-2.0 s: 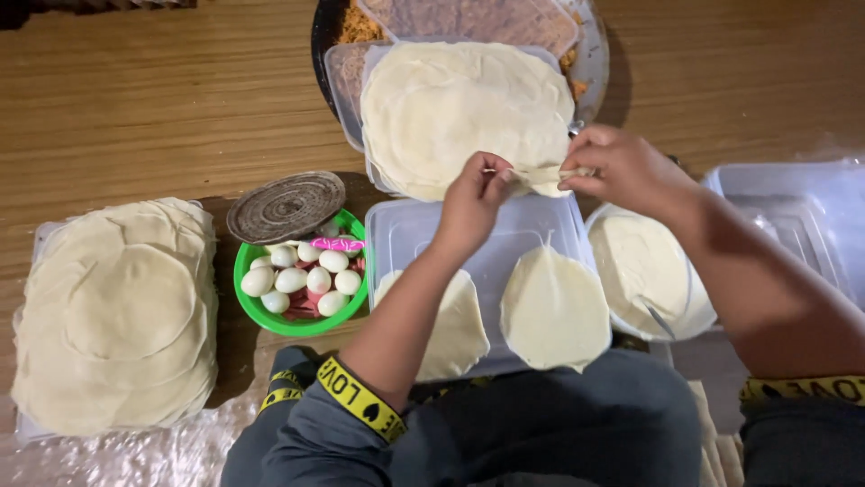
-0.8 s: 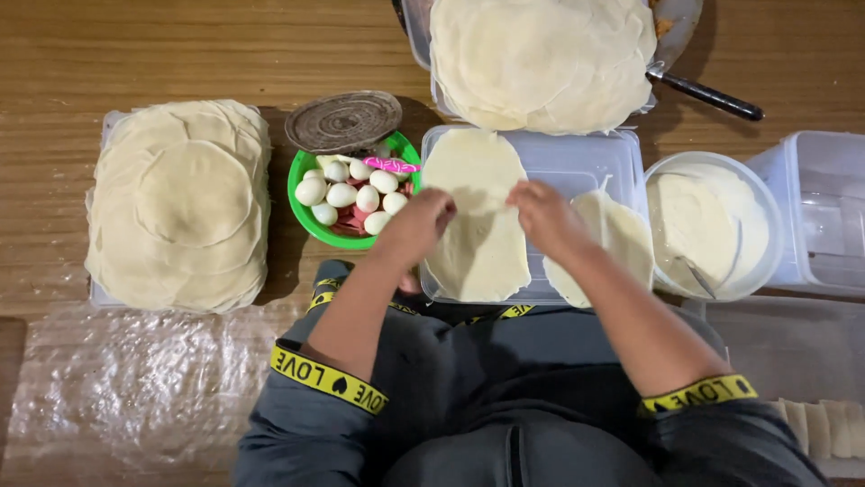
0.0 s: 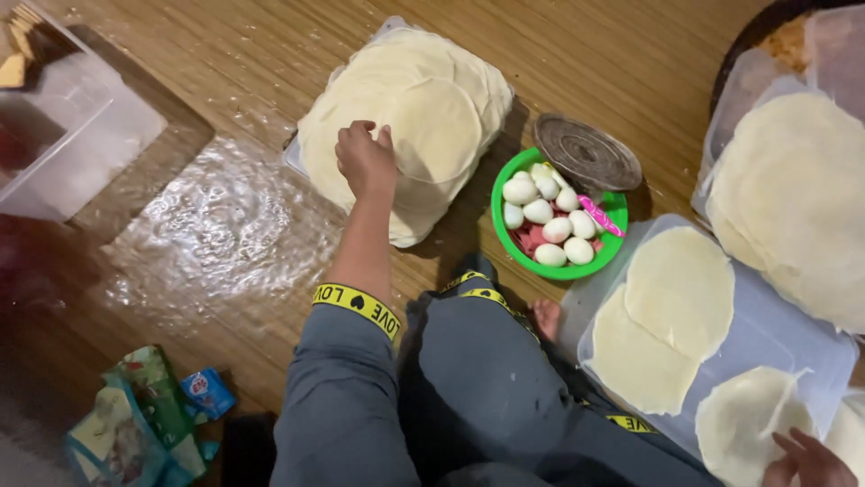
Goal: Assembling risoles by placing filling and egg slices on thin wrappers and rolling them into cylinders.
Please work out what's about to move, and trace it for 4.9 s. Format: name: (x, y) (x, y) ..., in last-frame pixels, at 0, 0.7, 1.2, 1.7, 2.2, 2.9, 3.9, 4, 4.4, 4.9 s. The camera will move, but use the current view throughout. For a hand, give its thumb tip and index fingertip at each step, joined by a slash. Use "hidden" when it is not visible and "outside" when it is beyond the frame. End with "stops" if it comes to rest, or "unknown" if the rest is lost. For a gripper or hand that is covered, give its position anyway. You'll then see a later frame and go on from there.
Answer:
thin round wrapper: (432, 131) (432, 131) (432, 131) (423, 115) (428, 112) (437, 96) (644, 303) (667, 343) (794, 378) (770, 351)
left hand: (384, 131)/(373, 130) (367, 128)/(367, 124) (369, 137)/(345, 118) (354, 127)/(344, 129) (372, 126)/(367, 136) (368, 126)/(350, 116) (692, 275)/(692, 275) (742, 336)/(743, 342) outside (807, 392)/(803, 386)
right hand: (785, 462)/(782, 448) (739, 432)/(732, 410) (596, 237)/(592, 214) (392, 148)/(397, 144) (400, 147)/(398, 129) (430, 55)/(433, 53) (736, 323)/(750, 307) (830, 404)/(814, 397) outside (858, 461)/(860, 447)

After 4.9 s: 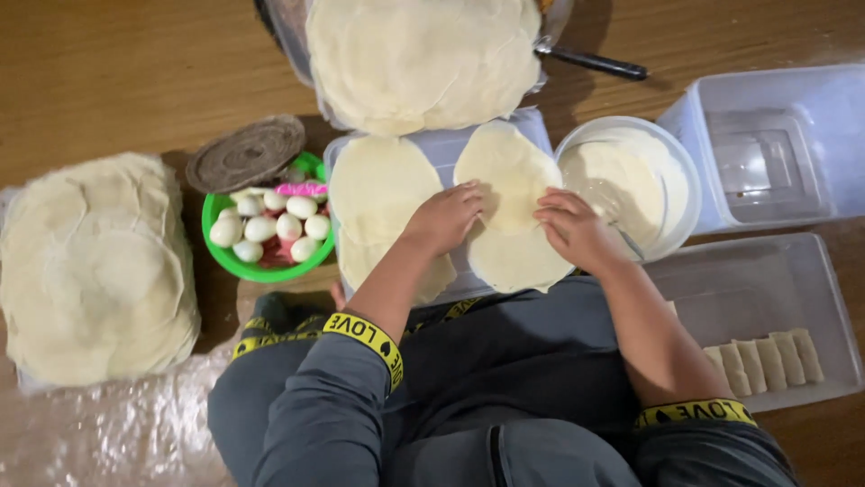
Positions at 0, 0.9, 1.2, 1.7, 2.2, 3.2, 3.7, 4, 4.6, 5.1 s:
thin round wrapper: hidden (51, 354) (44, 352) (52, 348) (57, 341) (79, 116) (397, 223) (471, 279) (472, 215) (447, 255)
left hand: (478, 216)/(481, 209) (45, 368)/(31, 378) (20, 380)/(9, 388) (34, 360)/(73, 370) (26, 376)/(12, 371) (1, 345)/outside (335, 321)/(275, 260) (401, 325)/(413, 307) (433, 266)/(434, 263) (272, 317)/(268, 288)
right hand: (545, 225)/(538, 216) (225, 283)/(209, 274) (66, 339)/(73, 330) (43, 326)/(48, 318) (59, 325)/(57, 322) outside (357, 275)/(356, 200) (467, 294)/(467, 279) (503, 265)/(499, 258) (537, 288)/(528, 279)

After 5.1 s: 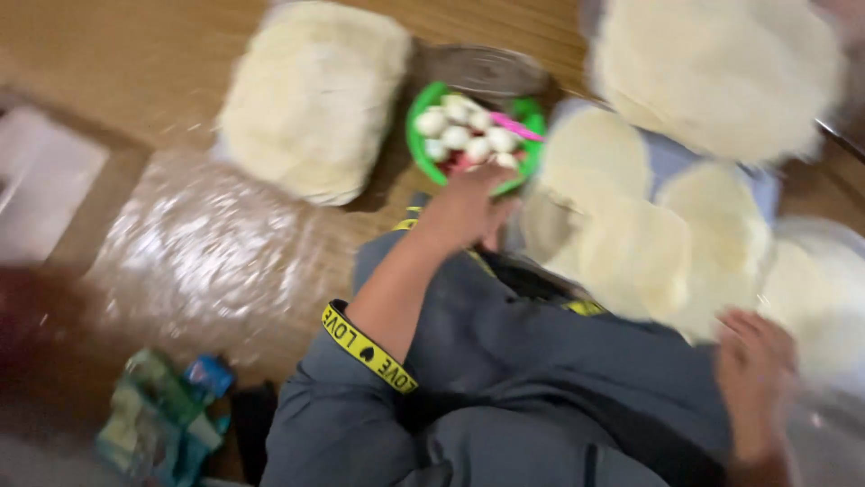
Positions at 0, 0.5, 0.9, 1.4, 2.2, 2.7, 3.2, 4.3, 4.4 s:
thin round wrapper: hidden (260, 137) (260, 137) (254, 135) (264, 147) (466, 185) (604, 254) (640, 192) (634, 193)
left hand: (509, 210)/(512, 185) (262, 159)/(238, 151) (240, 150)/(236, 154) (234, 148)/(236, 150) (259, 151)/(260, 144) (447, 160)/(455, 161) (576, 253)/(585, 243) (621, 222)/(625, 214) (602, 240)/(607, 218)
right hand: (727, 335)/(726, 322) (688, 300)/(695, 300) (603, 248)/(605, 234) (591, 256)/(596, 243) (585, 265)/(588, 254) (535, 207)/(543, 164) (684, 285)/(700, 278) (684, 250)/(686, 247) (677, 258)/(674, 246)

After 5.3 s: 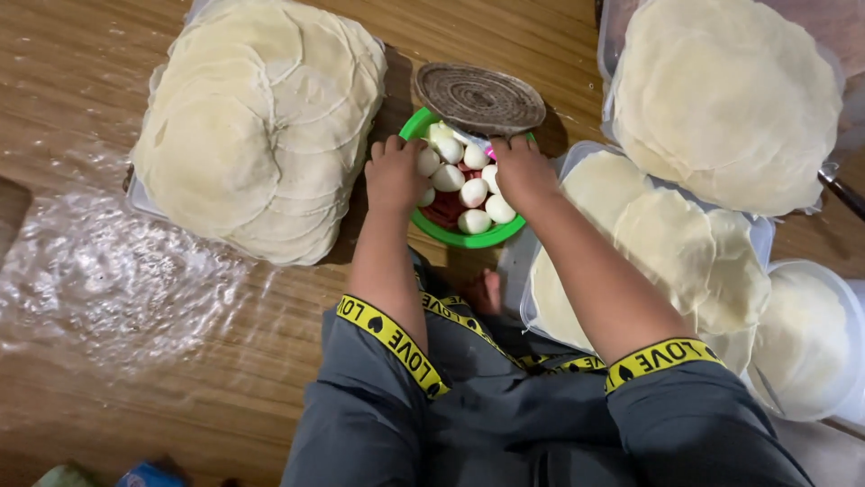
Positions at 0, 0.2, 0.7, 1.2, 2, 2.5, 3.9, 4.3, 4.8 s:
small pink-handled knife: (487, 149) (491, 161) (563, 196) (549, 208) (544, 196) (544, 194) (530, 197) (636, 231) (669, 258)
peeled boiled egg: (424, 161) (424, 156) (494, 158) (519, 161) (531, 157) (535, 162) (447, 129) (598, 201) (639, 237)
round brown ridged lid: (480, 99) (482, 93) (497, 90) stops
left hand: (426, 185)/(420, 149) (426, 179)/(418, 149) (489, 165)/(498, 153) (530, 178)/(533, 140) (543, 181)/(542, 132) (544, 184)/(546, 131) (436, 126)/(443, 116) (611, 203)/(623, 195) (677, 254)/(690, 232)
right hand: (503, 170)/(499, 146) (511, 193)/(499, 156) (574, 214)/(560, 219) (581, 209)/(569, 175) (571, 205)/(582, 159) (572, 208)/(586, 160) (539, 180)/(531, 166) (687, 261)/(676, 224) (740, 307)/(740, 272)

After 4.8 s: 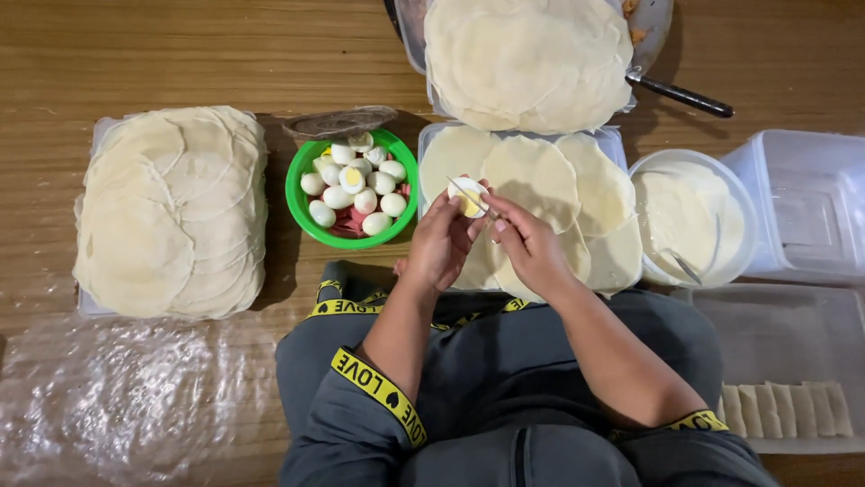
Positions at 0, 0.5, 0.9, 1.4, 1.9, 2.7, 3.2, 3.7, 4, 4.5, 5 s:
small pink-handled knife: (481, 206) (468, 198) (465, 192) (463, 194) (468, 198) (472, 189) (477, 195) (469, 211) (463, 234) (467, 248) (498, 238)
peeled boiled egg: (468, 198) (459, 192) (458, 198) (427, 180) (428, 156) (460, 177) (465, 185) (450, 216) (415, 220) (439, 229) (430, 209)
boiled egg slice: hidden hidden hidden hidden hidden hidden hidden (463, 202) (458, 236) stops
left hand: (455, 200)/(463, 179) (456, 199)/(456, 174) (453, 202)/(454, 181) (439, 193)/(434, 179) (444, 164)/(430, 159) (467, 188)/(461, 155) (465, 194)/(468, 160) (454, 220)/(453, 200) (432, 227)/(425, 224) (451, 240)/(441, 233) (430, 206)/(432, 193)
right hand: (502, 222)/(485, 195) (482, 216)/(470, 183) (478, 210)/(468, 181) (479, 207)/(476, 194) (484, 208)/(477, 197) (489, 210)/(477, 175) (495, 215)/(485, 179) (488, 226)/(475, 203) (485, 255)/(475, 233) (483, 260)/(477, 247) (508, 250)/(492, 232)

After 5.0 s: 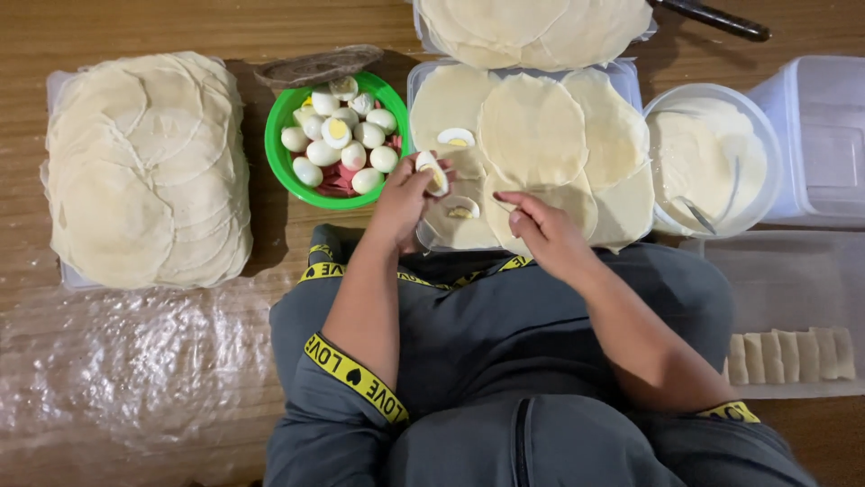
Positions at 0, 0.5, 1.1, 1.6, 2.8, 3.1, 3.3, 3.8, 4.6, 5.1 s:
small pink-handled knife: (506, 204) (496, 183) (504, 174) (549, 220) (554, 194) (554, 193) (557, 191) (562, 167) (563, 172) (578, 150)
peeled boiled egg: (431, 173) (479, 169) (482, 178) (521, 206) (533, 179) (533, 179) (531, 182) (499, 153) (527, 137) (553, 133)
boiled egg slice: hidden hidden (504, 162) (544, 212) hidden hidden hidden (556, 218) stops
left hand: (430, 170)/(433, 154) (478, 176)/(480, 146) (478, 180)/(484, 153) (540, 222)/(523, 207) (531, 187)/(533, 161) (530, 185)/(536, 160) (530, 186)/(536, 159) (513, 140)/(508, 140) (545, 158)/(527, 148) (550, 142)/(547, 110)
right hand: (517, 218)/(499, 198) (512, 210)/(501, 176) (527, 194)/(514, 168) (571, 234)/(566, 221) (570, 219)/(558, 186) (572, 213)/(558, 178) (564, 210)/(557, 175) (575, 183)/(578, 168) (586, 185)/(579, 170) (589, 177)/(582, 147)

